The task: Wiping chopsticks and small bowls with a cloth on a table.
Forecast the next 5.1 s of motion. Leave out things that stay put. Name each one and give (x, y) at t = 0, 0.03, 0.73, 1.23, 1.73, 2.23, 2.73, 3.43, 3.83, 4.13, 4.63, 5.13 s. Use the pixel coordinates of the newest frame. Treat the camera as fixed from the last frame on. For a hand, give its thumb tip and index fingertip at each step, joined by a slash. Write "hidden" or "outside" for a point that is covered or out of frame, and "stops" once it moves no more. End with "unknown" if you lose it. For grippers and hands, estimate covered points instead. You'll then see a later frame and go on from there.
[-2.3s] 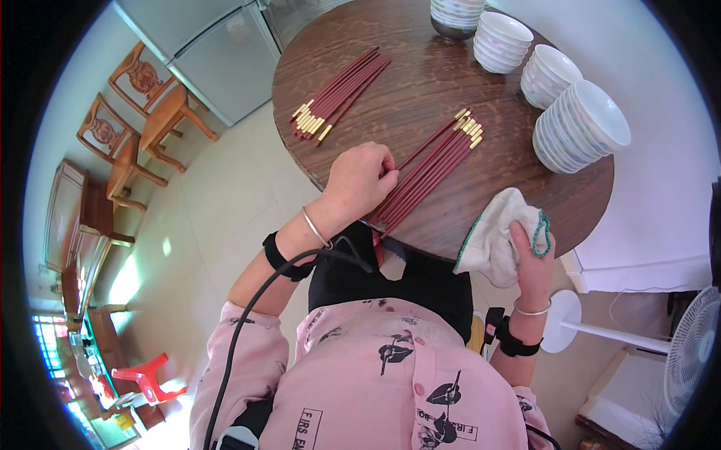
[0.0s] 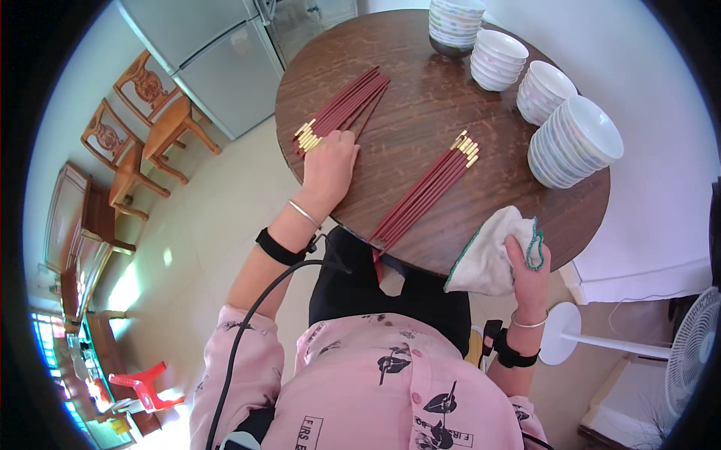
white cloth with green trim: (493, 254) (494, 254) (494, 252) (492, 253) (499, 207) (453, 271) (488, 268) (497, 254) (498, 254) (497, 253) (497, 214) (458, 259)
red chopstick with gold end: hidden hidden hidden (431, 174) (469, 240) (449, 265) (414, 223) (358, 115) hidden hidden hidden hidden
red chopstick with gold end: hidden hidden hidden hidden hidden hidden hidden hidden (423, 180) (425, 170) (473, 239) (457, 248)
left hand: (359, 149)/(351, 147) (358, 146)/(349, 144) (409, 205)/(397, 198) (408, 205)/(403, 209) (433, 283)/(427, 277) (427, 231)/(451, 214) (366, 211)/(367, 199) (347, 134)/(337, 135) (404, 200)/(391, 198) (404, 200)/(396, 203) (426, 282)/(421, 277) (419, 236)/(424, 224)
right hand: (509, 239)/(510, 236) (509, 239)/(510, 236) (508, 241)/(509, 236) (508, 239)/(507, 233) (523, 181)/(513, 180) (446, 280)/(449, 275) (486, 279)/(489, 274) (504, 245)/(505, 238) (505, 245)/(506, 237) (509, 240)/(510, 232) (521, 187)/(517, 183) (455, 263)/(457, 253)

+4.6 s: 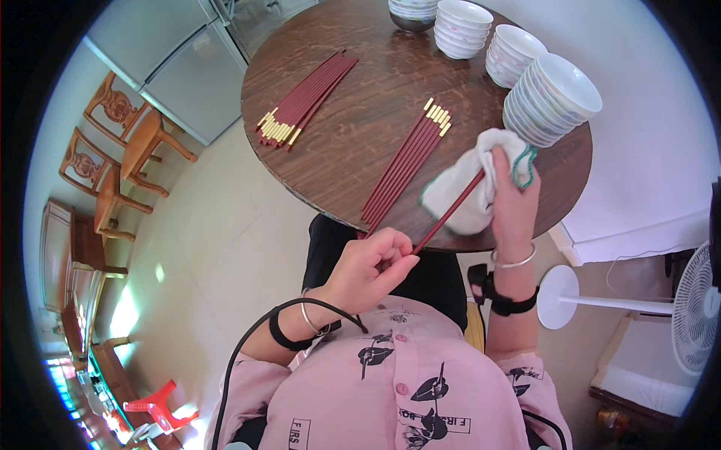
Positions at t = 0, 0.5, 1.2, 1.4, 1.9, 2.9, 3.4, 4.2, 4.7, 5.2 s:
white cloth with green trim: (475, 180) (440, 230) (471, 219) (479, 219) (479, 217) (480, 219) (480, 178) (466, 254) (482, 225) (483, 223)
red chopstick with gold end: (453, 208) (438, 219) (385, 182) (345, 128) (325, 99) hidden hidden hidden hidden hidden
red chopstick with gold end: hidden hidden hidden hidden hidden (407, 145) (455, 208) (410, 213) (336, 111) hidden
left hand: (410, 259)/(404, 254) (396, 212)/(398, 198) (348, 183)/(346, 175) (327, 150)/(320, 146) (317, 119)/(305, 122) (386, 181)/(382, 185) (415, 265)/(408, 257) (366, 200)/(369, 186) (327, 137)/(318, 138) (338, 134)/(330, 130)
right hand: (498, 149)/(493, 146) (437, 236)/(438, 225) (484, 200)/(483, 192) (505, 194)/(501, 189) (499, 199)/(496, 192) (501, 199)/(498, 188) (497, 149)/(493, 140) (464, 262)/(463, 251) (488, 215)/(489, 206) (490, 213)/(489, 204)

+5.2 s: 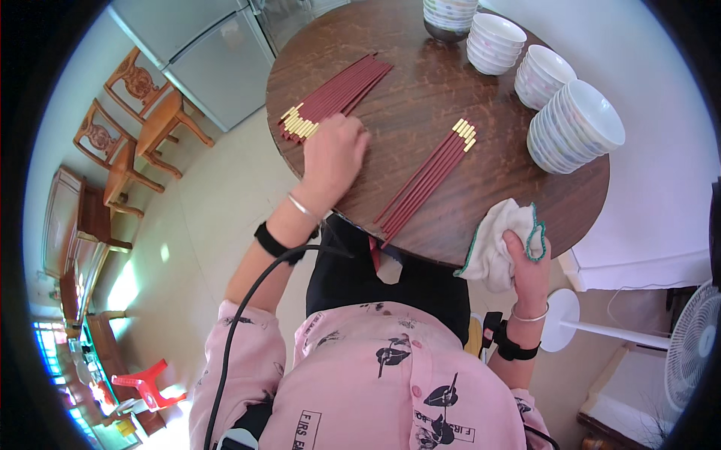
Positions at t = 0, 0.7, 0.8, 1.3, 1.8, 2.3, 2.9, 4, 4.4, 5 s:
white cloth with green trim: (498, 243) (501, 241) (487, 238) (510, 207) (455, 271) (510, 244) (505, 244) (462, 231) (494, 213) (470, 274)
red chopstick with gold end: hidden (430, 157) (451, 162) (472, 232) (449, 257) (388, 155) (358, 106) hidden hidden hidden
red chopstick with gold end: hidden hidden hidden hidden hidden hidden hidden (473, 210) (470, 229) (436, 241)
left hand: (364, 137)/(356, 132) (402, 192)/(400, 190) (416, 208)/(417, 203) (429, 273)/(430, 263) (427, 214)/(441, 197) (362, 176)/(356, 173) (349, 122)/(340, 122) (439, 259)/(434, 256) (429, 276)/(423, 269) (394, 223)/(402, 209)
right hand: (506, 234)/(506, 224) (511, 233)/(512, 217) (488, 239)/(489, 213) (517, 187)/(513, 179) (449, 285)/(448, 274) (515, 235)/(514, 228) (510, 234)/(509, 225) (461, 228)/(464, 214) (492, 199)/(492, 192) (466, 282)/(467, 274)

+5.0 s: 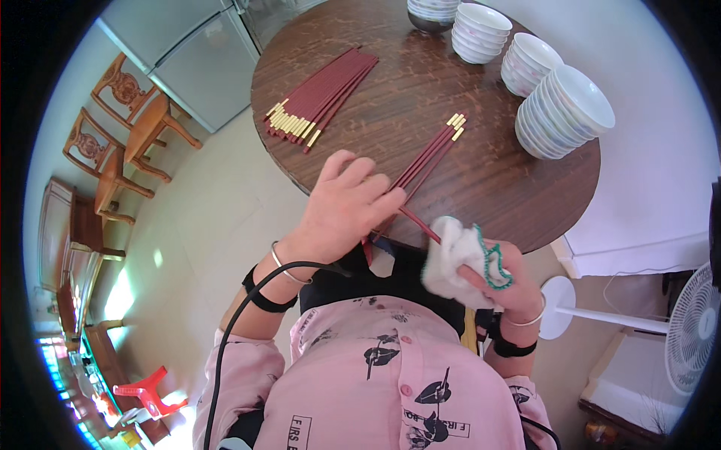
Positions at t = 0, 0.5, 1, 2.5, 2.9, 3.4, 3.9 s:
white cloth with green trim: (462, 262) (504, 227) (502, 229) (493, 189) (453, 252) (487, 238) (497, 231)
red chopstick with gold end: (426, 229) (363, 150) (348, 99) hidden hidden hidden hidden
red chopstick with gold end: hidden hidden hidden (464, 213) (448, 241) (412, 201) (360, 117)
left hand: (384, 213)/(391, 199) (358, 166)/(352, 159) (339, 118)/(332, 114) (427, 261)/(423, 252) (416, 202)/(426, 181) (369, 198)/(369, 185) (350, 144)/(340, 140)
right hand: (459, 270)/(459, 261) (520, 210)/(520, 205) (515, 215)/(516, 205) (494, 169)/(491, 166) (448, 264)/(447, 252) (488, 235)/(493, 230) (524, 208)/(526, 205)

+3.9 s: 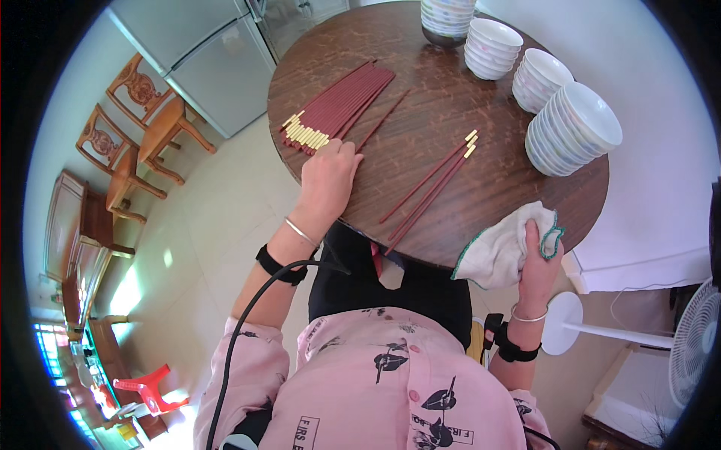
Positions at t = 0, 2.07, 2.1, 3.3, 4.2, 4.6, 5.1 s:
white cloth with green trim: (505, 245) (453, 273) (452, 275) (497, 252) (501, 249) (494, 220) (469, 253)
red chopstick with gold end: (429, 177) (449, 256) (448, 260) (366, 114) hidden hidden hidden
red chopstick with gold end: (431, 189) (431, 189) (431, 189) (431, 189) (432, 167) (479, 230) (467, 242)
left hand: (361, 158)/(352, 154) (430, 225)/(441, 205) (427, 223)/(443, 205) (364, 139)/(356, 136) (413, 199)/(406, 202) (442, 280)/(439, 269) (435, 243)/(432, 230)
right hand: (532, 223)/(533, 220) (447, 280)/(449, 267) (443, 287)/(445, 274) (508, 240)/(512, 236) (511, 236)/(511, 227) (503, 190)/(505, 185) (463, 247)/(464, 239)

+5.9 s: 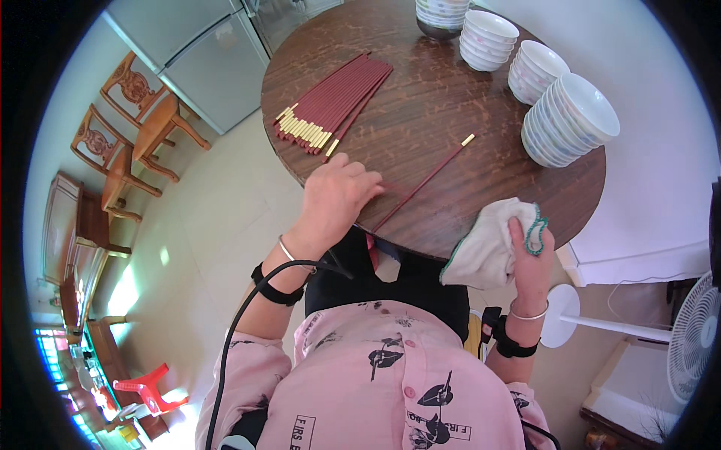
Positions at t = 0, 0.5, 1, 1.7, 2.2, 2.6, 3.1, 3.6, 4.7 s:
white cloth with green trim: (491, 243) (497, 241) (497, 240) (485, 210) (446, 260) (489, 251) (486, 226) (487, 228) (490, 231)
red chopstick with gold end: (394, 188) (366, 107) (363, 113) hidden hidden hidden hidden hidden hidden
red chopstick with gold end: (422, 184) (422, 184) (429, 184) (470, 224) (450, 257) (426, 219) (391, 144) (368, 106) hidden
bunch of red chopsticks: (331, 102) (331, 102) (331, 102) (331, 102) (331, 102) (331, 102) (331, 102) (331, 102) (331, 81)
left hand: (376, 192)/(373, 183) (357, 136)/(347, 133) (417, 201)/(405, 194) (429, 263)/(422, 259) (416, 211)/(428, 187) (387, 206)/(385, 195) (372, 168)/(361, 166) (345, 151)/(348, 140) (341, 112)/(318, 82)
right hand: (511, 224)/(514, 222) (520, 223)/(522, 220) (518, 222)/(520, 216) (500, 184)/(494, 178) (441, 265)/(436, 257) (486, 248)/(488, 246) (500, 186)/(500, 187) (505, 199)/(509, 200) (502, 207)/(509, 203)

